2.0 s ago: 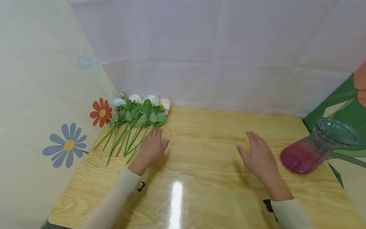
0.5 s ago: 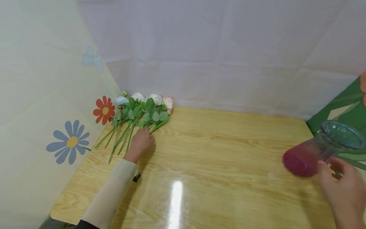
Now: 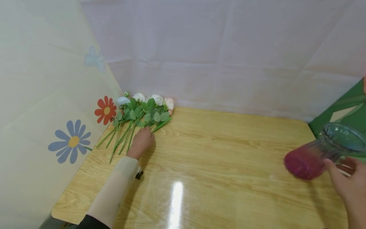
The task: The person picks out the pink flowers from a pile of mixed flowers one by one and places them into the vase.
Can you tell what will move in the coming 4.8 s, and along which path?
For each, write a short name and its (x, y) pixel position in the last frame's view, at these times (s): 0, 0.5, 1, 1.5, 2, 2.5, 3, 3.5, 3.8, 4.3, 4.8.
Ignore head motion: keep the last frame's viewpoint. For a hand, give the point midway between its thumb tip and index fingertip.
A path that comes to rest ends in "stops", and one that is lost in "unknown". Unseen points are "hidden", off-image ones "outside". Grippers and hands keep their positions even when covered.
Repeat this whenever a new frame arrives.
purple glass vase: (320, 154) (320, 152) (320, 152) (318, 152) (311, 152) (299, 152) (288, 152) (277, 152) (274, 152) (269, 152) (264, 152)
pale pink rose: (163, 117) (163, 117) (162, 117) (163, 115) (173, 117) (179, 121) (180, 123) (180, 126) stops
left hand: (158, 132) (158, 131) (158, 131) (164, 129) (174, 131) (180, 134) (181, 136) (182, 138) (182, 138) (176, 136) (170, 134)
right hand: (348, 157) (336, 149) (331, 140) (327, 140) (317, 145) (305, 146) (294, 145) (283, 147) (279, 146) (273, 147) (267, 146)

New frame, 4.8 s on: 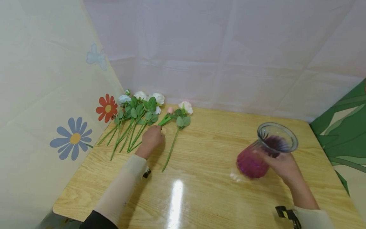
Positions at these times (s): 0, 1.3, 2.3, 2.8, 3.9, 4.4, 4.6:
purple glass vase: (264, 152) (247, 154) (234, 156) (231, 156) (225, 156) stops
pink tulip: (160, 125) (158, 127) (157, 128) (157, 127) (162, 121) (166, 118) (168, 116)
left hand: (170, 133) (161, 132) (162, 134) (163, 133) (170, 123) (175, 115) (176, 114)
right hand: (267, 146) (250, 149) (237, 152) (233, 152) (228, 152) stops

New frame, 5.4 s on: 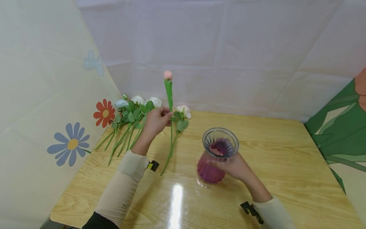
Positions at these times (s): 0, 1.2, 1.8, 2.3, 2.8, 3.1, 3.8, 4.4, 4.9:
pink tulip: (171, 111) (180, 96) (186, 89) (191, 88) (197, 94) (201, 99) (210, 111) (217, 122) (219, 129)
left hand: (180, 112) (189, 95) (196, 87) (201, 89) (207, 97) (211, 101) (218, 116) (224, 129) (225, 136)

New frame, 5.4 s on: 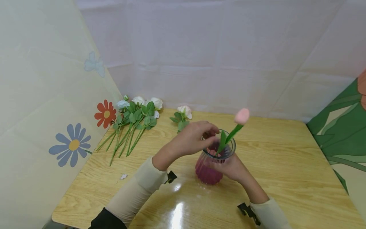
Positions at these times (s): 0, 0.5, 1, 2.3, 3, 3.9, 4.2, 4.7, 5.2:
left hand: (226, 137) (226, 137) (225, 137) (182, 125) (163, 128) (150, 133) (148, 134) stops

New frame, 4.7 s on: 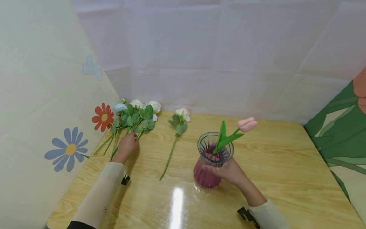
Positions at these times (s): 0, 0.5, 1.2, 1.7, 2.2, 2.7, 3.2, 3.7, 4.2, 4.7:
white rose: (144, 125) (144, 125) (146, 120) (147, 118) (156, 122) (160, 127) (162, 130) (164, 134) stops
left hand: (144, 138) (144, 137) (146, 133) (150, 133) (157, 135) (162, 138) (165, 141) (168, 144) stops

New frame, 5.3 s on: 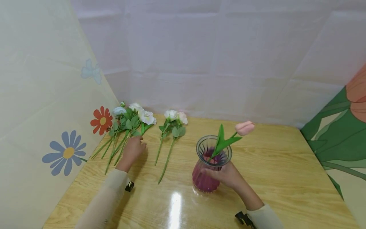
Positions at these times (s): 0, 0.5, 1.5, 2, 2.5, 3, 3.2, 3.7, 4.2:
left hand: (151, 142) (144, 143) (143, 146) (141, 146) (143, 145) (146, 143) (146, 143) (147, 141) (150, 139)

